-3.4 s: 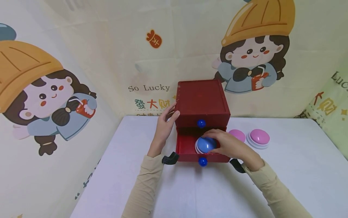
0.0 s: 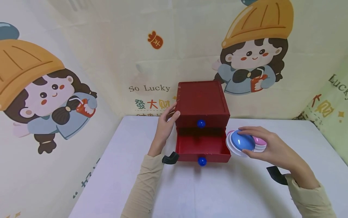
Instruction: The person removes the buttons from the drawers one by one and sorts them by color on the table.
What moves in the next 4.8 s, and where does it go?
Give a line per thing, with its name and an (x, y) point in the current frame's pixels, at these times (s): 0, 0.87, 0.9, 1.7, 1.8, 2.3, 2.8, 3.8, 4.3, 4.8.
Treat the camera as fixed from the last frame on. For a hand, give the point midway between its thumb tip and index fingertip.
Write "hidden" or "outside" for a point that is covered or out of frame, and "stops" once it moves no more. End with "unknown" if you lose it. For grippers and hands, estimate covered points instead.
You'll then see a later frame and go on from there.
blue button with white base: (241, 142) (247, 154) (246, 154) (241, 159) stops
right hand: (242, 145) (246, 154) (246, 155) (239, 160) (239, 160) (237, 160) (239, 161) (237, 153) (237, 151) (233, 154)

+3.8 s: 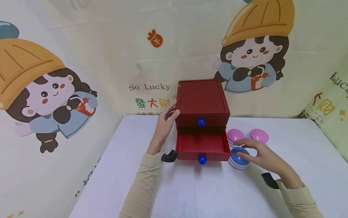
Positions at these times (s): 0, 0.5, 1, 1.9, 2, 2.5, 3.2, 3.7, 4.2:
right hand: (237, 152) (237, 149) (233, 153) (227, 159) (226, 161) (220, 164) (212, 163) (206, 166) (202, 166)

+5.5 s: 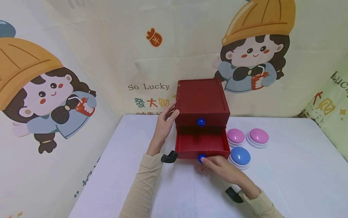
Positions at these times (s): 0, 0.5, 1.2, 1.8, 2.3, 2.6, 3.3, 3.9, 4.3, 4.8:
red drawer with blue knob: (202, 151) (202, 151) (201, 146) (202, 143) (201, 140) (201, 138) (201, 135) (201, 132) stops
right hand: (201, 166) (200, 165) (199, 160) (199, 156) (199, 152) (198, 150) (198, 144) (197, 139) (197, 138) (204, 139)

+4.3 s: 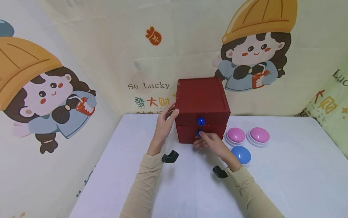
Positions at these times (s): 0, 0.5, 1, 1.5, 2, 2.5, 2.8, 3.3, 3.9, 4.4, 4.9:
red drawer with blue knob: (197, 140) (197, 140) (197, 140) (197, 140) (200, 140) (201, 140) (200, 141) (200, 143) (200, 146) (201, 148) (201, 151)
right hand: (197, 137) (204, 138) (208, 140) (205, 142) (199, 144) (199, 145) (199, 146) (199, 150) (200, 155) (200, 158) (200, 162)

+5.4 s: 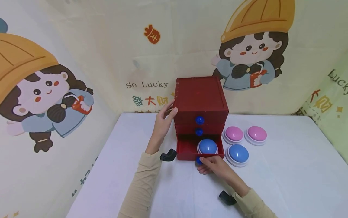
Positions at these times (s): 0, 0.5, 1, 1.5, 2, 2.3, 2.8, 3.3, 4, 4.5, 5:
right hand: (199, 164) (199, 169) (199, 172) (200, 173) (205, 170) (207, 167) (210, 157) (206, 150) (202, 150) (202, 152) (201, 153)

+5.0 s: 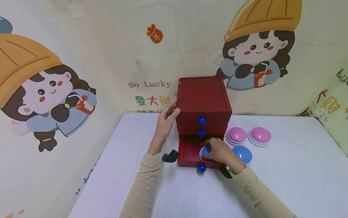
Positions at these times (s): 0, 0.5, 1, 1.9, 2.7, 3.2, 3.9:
blue button with white base: (209, 153) (209, 152) (209, 152) (211, 150) (214, 149) (220, 148) (240, 149)
right hand: (204, 153) (204, 153) (204, 153) (207, 148) (210, 147) (215, 146) (236, 146)

